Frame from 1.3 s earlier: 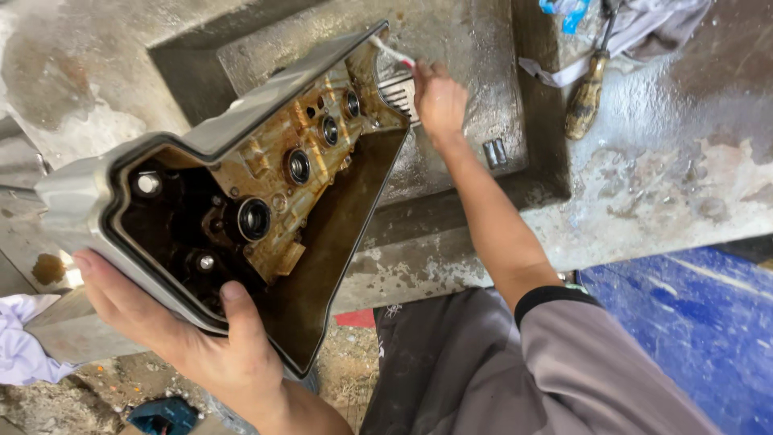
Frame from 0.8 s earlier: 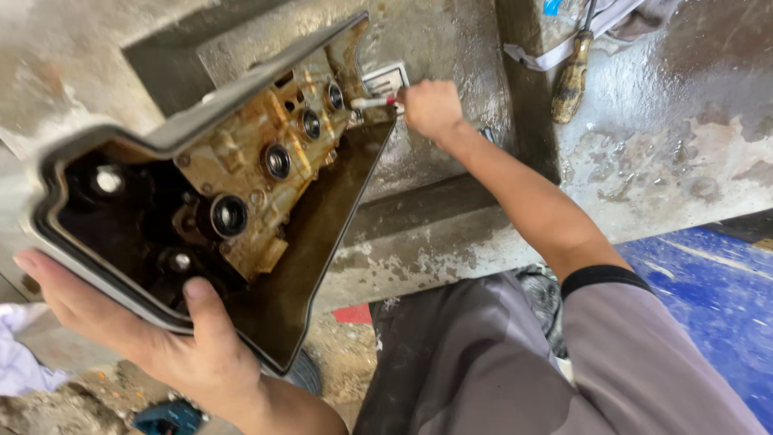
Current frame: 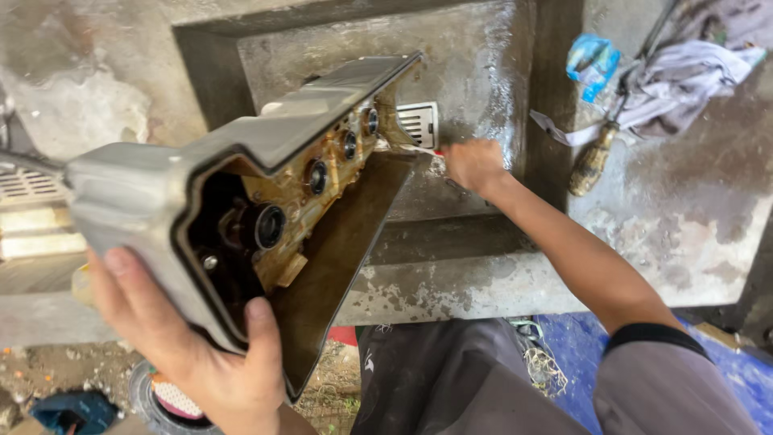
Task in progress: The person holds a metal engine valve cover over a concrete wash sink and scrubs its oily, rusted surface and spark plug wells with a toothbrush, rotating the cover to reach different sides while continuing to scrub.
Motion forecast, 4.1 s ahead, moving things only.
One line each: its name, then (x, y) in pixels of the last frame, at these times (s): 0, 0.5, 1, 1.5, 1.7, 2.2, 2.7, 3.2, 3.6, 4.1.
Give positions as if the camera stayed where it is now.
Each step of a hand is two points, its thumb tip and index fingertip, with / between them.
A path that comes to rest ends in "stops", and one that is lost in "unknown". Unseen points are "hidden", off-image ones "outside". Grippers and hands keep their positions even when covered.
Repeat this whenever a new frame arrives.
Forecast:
metal engine valve cover: (251, 208) (254, 200) (257, 203) (264, 207) (268, 208) (295, 226) (272, 228) (244, 237) (257, 248) (259, 249)
white and red toothbrush: (428, 151) (393, 224) (405, 173) (391, 156) (409, 193) (383, 263) (402, 196) (329, 239) (352, 209) (337, 206)
left hand: (265, 294)/(116, 259) (261, 311)/(121, 275) (257, 303)/(110, 271) (261, 294)/(115, 251) (282, 303)/(153, 271) (311, 342)/(209, 328) (268, 354)/(143, 346) (236, 336)/(102, 324) (245, 337)/(110, 330) (245, 329)/(118, 325)
right hand: (441, 166)/(453, 171) (426, 228)/(437, 232) (422, 186)/(435, 190) (403, 155)/(411, 152) (434, 203)/(436, 207) (425, 251)/(427, 246) (410, 225)/(415, 226) (360, 229)/(371, 232) (363, 231)/(368, 229) (357, 229)/(353, 227)

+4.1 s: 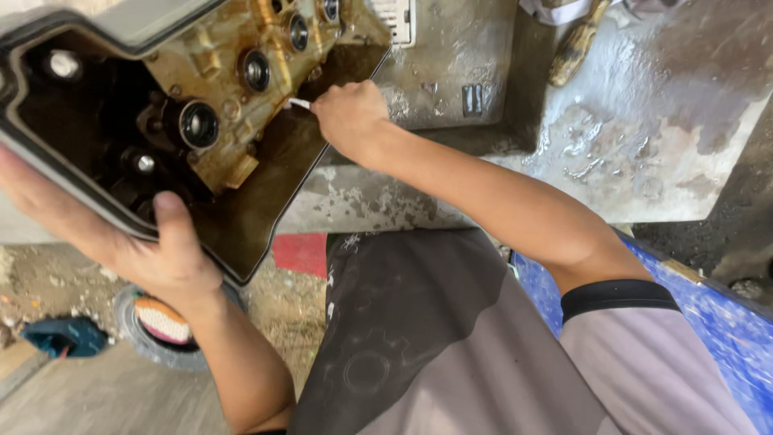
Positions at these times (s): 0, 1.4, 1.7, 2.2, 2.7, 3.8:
metal engine valve cover: (193, 111) (193, 91) (189, 85) (198, 96) (200, 98) (194, 88)
white and red toothbrush: (303, 104) (385, 51) (359, 40) (321, 84) (299, 85) hidden
left hand: (180, 197)/(26, 172) (156, 181)/(15, 155) (148, 178)/outside (118, 162)/(66, 127) (130, 167)/(60, 130) (156, 173)/(2, 145)
right hand: (324, 131)/(321, 131) (410, 55)/(411, 39) (374, 36)/(381, 17) (327, 85)/(340, 81) (320, 87)/(320, 88) (296, 104)/(291, 112)

